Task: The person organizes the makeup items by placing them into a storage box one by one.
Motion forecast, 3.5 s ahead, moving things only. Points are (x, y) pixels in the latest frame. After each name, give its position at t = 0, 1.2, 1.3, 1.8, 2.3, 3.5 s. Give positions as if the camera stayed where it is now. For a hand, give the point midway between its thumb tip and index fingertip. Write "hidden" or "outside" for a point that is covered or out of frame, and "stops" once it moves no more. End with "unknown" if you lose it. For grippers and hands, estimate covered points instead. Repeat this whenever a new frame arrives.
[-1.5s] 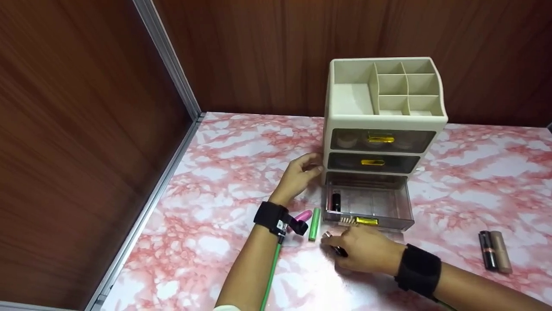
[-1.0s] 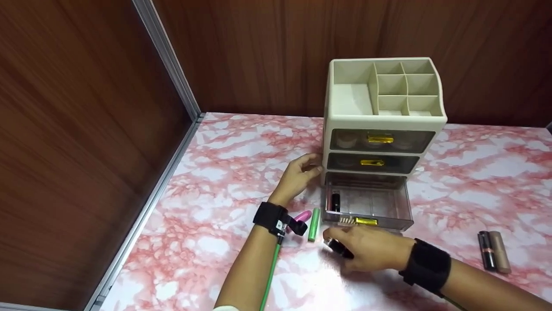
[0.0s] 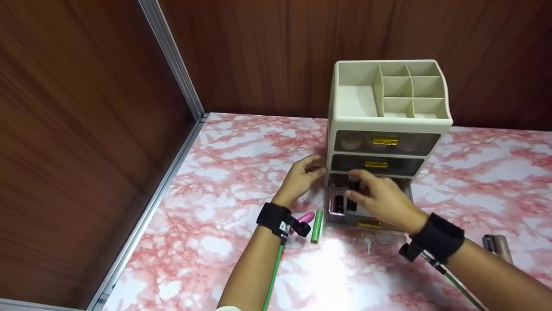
right hand: (350, 183) (351, 191) (350, 192) (349, 193) (351, 192) (356, 193)

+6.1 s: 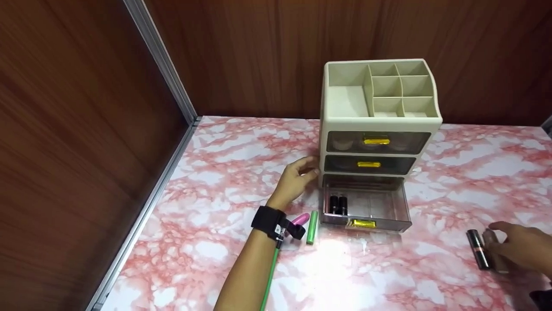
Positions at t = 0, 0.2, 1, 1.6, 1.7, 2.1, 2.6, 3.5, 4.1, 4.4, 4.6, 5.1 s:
black lipstick with copper band: (478, 250) (478, 250) (478, 250) (421, 239) (418, 238) (410, 234) (426, 211) (359, 201) (353, 203) stops
beige makeup tube: hidden (489, 250) (466, 246) (431, 260) stops

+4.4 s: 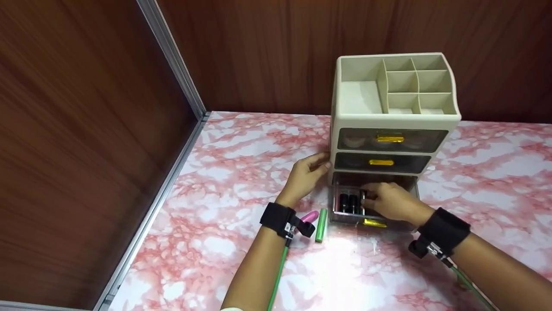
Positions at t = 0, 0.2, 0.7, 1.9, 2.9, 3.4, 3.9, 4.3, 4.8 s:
beige makeup tube: (463, 277) (463, 277) (463, 277) (463, 277) (451, 215) (413, 197) (382, 199) (374, 201) (371, 202)
right hand: (365, 193) (364, 193) (374, 191) (456, 231) (445, 189) (412, 170) (385, 176) (376, 183) (372, 186)

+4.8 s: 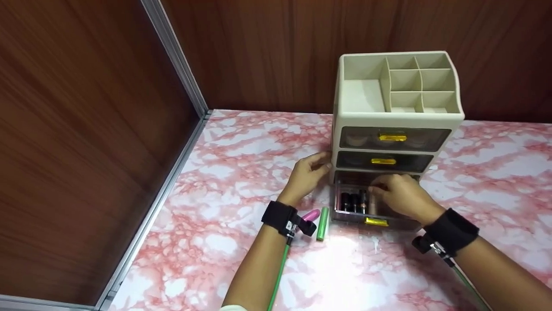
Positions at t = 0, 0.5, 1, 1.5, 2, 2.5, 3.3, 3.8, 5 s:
pink lip balm tube: (310, 217) (310, 217) (310, 217) (310, 217) (310, 217) (310, 217) (311, 215) (309, 215) (373, 199)
left hand: (335, 156) (334, 156) (334, 156) (334, 157) (335, 156) (335, 157) (324, 211) (319, 211) (386, 202)
right hand: (373, 185) (371, 188) (370, 191) (409, 175) (451, 161) (426, 170) stops

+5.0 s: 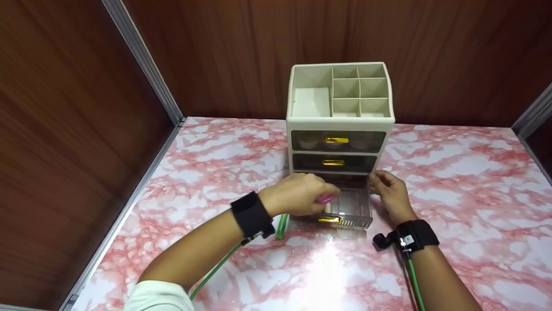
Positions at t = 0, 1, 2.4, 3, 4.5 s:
pink lip balm tube: (325, 198) (343, 201) (337, 203) stops
green lip balm tube: (281, 226) hidden hidden hidden (278, 215)
left hand: (333, 200) (353, 196) (341, 204) (343, 196) (282, 209)

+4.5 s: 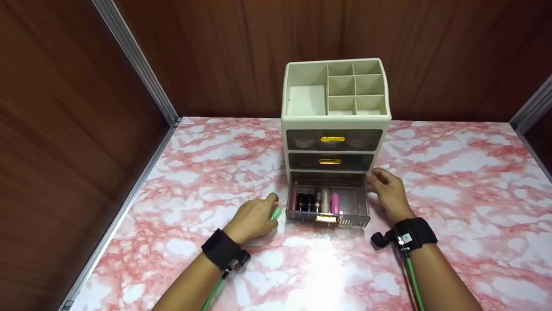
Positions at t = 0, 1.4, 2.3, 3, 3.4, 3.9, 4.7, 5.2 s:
green lip balm tube: (275, 215) (352, 194) (345, 200) stops
left hand: (279, 209) (363, 184) (353, 194) (347, 201) (350, 197) (350, 197) (347, 196) (319, 191)

